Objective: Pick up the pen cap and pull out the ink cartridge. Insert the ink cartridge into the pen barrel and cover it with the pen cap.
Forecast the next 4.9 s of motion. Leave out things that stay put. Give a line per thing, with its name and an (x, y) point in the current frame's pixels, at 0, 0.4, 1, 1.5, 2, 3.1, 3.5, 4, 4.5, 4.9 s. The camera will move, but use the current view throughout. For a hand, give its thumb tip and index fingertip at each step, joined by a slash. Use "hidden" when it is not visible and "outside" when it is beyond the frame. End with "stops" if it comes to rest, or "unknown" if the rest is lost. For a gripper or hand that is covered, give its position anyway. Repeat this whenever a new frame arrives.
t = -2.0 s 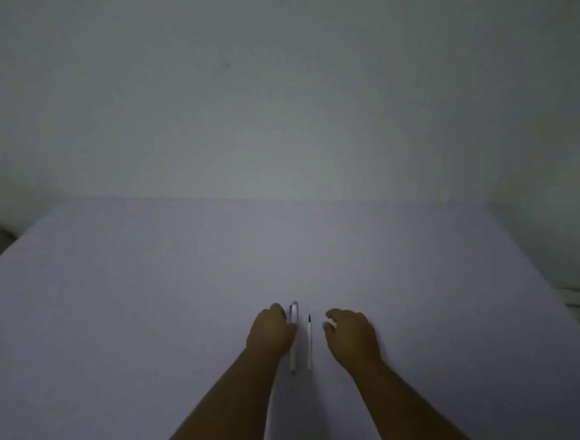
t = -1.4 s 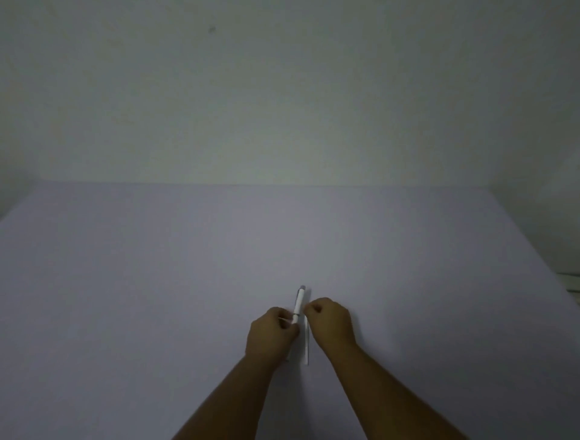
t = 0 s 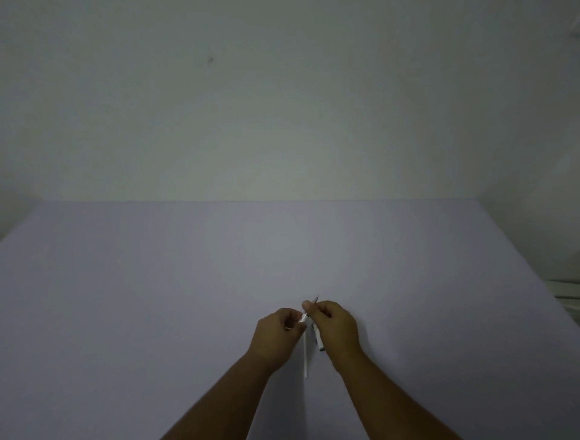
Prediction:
white pen barrel: (302, 321) (304, 310) (303, 305) (304, 308) (301, 306) (308, 303) (301, 309) (294, 317) (296, 329) (298, 331)
silver pen tip section: (313, 304) (315, 297) (315, 295) (316, 300) (310, 299) (321, 293) (324, 286) (329, 328) (328, 336) (333, 338)
clear ink cartridge with dark ink: hidden hidden hidden hidden hidden hidden (310, 302) (304, 307) (307, 320) (309, 322)
left hand: (301, 318)/(301, 315) (300, 307)/(309, 312) (299, 298)/(305, 303) (300, 301)/(304, 308) (298, 299)/(302, 309) (307, 296)/(311, 303) (301, 301)/(312, 295) (291, 313)/(303, 310) (295, 325)/(307, 322) (296, 327)/(309, 323)
right hand: (306, 302)/(309, 318) (309, 294)/(304, 295) (311, 289)/(306, 287) (313, 292)/(310, 291) (309, 287)/(309, 288) (313, 285)/(311, 283) (322, 282)/(324, 265) (329, 327)/(328, 319) (330, 336)/(331, 329) (333, 325)/(332, 319)

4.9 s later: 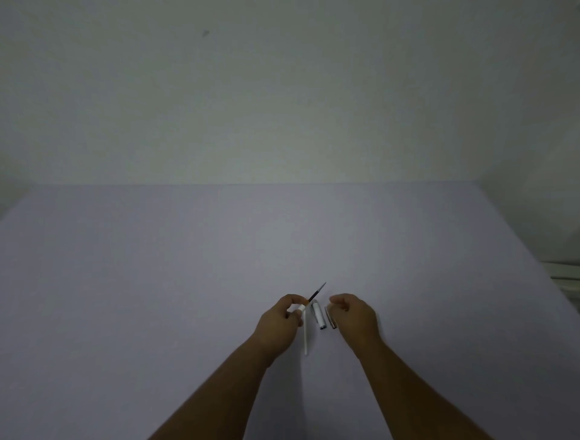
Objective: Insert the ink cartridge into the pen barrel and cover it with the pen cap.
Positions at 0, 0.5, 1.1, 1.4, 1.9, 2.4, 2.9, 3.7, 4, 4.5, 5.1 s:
white pen barrel: (298, 309) (301, 306) (299, 309) (292, 305) (280, 309) (287, 311) (294, 312) (292, 311) (295, 312) (301, 309) (304, 303)
silver pen tip section: (330, 317) (330, 317) (330, 317) (330, 317) (330, 317) hidden hidden (331, 313) (332, 283) (320, 288) (318, 292)
clear ink cartridge with dark ink: (309, 301) (351, 291) (350, 329) (346, 304) (351, 329) hidden hidden hidden hidden hidden hidden
white ink cartridge: (305, 328) (305, 328) (305, 328) (305, 328) (300, 323) (312, 289) (308, 302) (297, 305) (300, 306) (307, 305) hidden
left hand: (297, 306)/(309, 302) (300, 302)/(304, 297) (298, 306)/(302, 300) (287, 308)/(295, 307) (281, 306)/(283, 306) (286, 309)/(291, 307) (294, 310)/(298, 307) (294, 309)/(301, 303) (295, 309)/(302, 303) (302, 307)/(308, 299) (304, 301)/(306, 303)
right hand: (332, 304)/(331, 299) (351, 290)/(344, 295) (346, 314)/(349, 322) (340, 307)/(344, 314) (306, 323)/(308, 318) (311, 289)/(307, 294) (321, 286)/(320, 289) (333, 311)/(341, 315) (333, 282)/(327, 289) (323, 286)/(320, 285) (315, 286)/(314, 291)

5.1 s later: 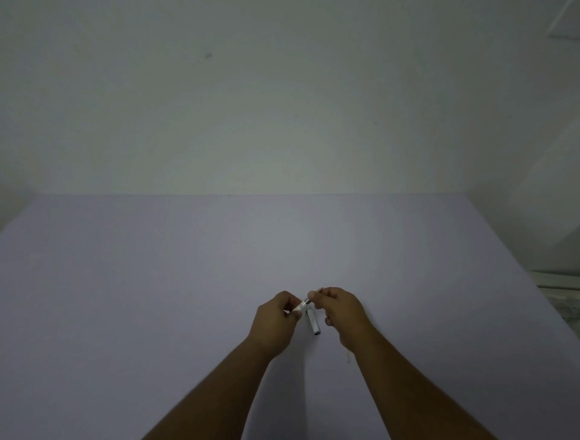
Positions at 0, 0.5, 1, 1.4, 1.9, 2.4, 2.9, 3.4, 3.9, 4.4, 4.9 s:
white pen barrel: (298, 308) (299, 305) (301, 305) (301, 303) (303, 304) (303, 303) (289, 302) (282, 315) (290, 317) (293, 326) (295, 333)
white pen cap with clip: (314, 321) (314, 321) (314, 321) (314, 321) (314, 321) (314, 321) (314, 321) (310, 308) (303, 281) (303, 291) (300, 297)
silver pen tip section: (312, 298) (312, 294) (314, 294) (313, 291) (317, 294) (313, 294) (301, 286) (287, 297) (296, 300) hidden hidden
left hand: (299, 306)/(300, 308) (300, 303)/(303, 305) (301, 304)/(304, 304) (302, 303)/(304, 304) (304, 304)/(305, 305) (303, 304)/(305, 305) (289, 303)/(290, 299) (286, 320)/(285, 315) (293, 321)/(294, 315) (298, 319)/(299, 316) (302, 322)/(300, 317)
right hand: (309, 292)/(308, 297) (308, 279)/(307, 288) (307, 280)/(314, 294) (310, 279)/(308, 289) (307, 283)/(314, 297) (311, 287)/(310, 293) (321, 284)/(319, 297) (309, 297)/(308, 311) (303, 280)/(300, 283) (301, 291)/(299, 295) (344, 307)/(342, 308)

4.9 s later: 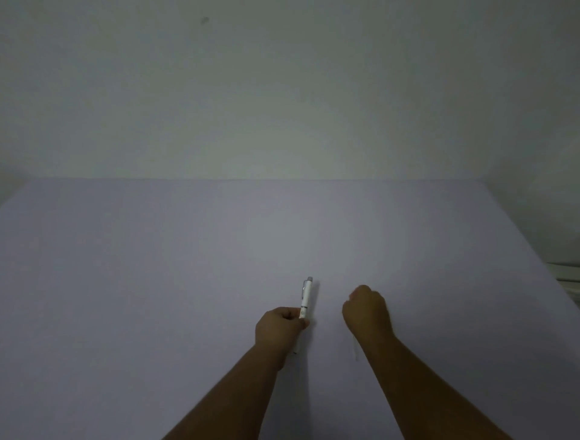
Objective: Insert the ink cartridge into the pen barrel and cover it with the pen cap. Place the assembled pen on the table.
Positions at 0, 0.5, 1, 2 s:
right hand: (352, 302)/(350, 303) (331, 318)/(330, 313) (319, 316)/(317, 314) (319, 312)/(320, 316)

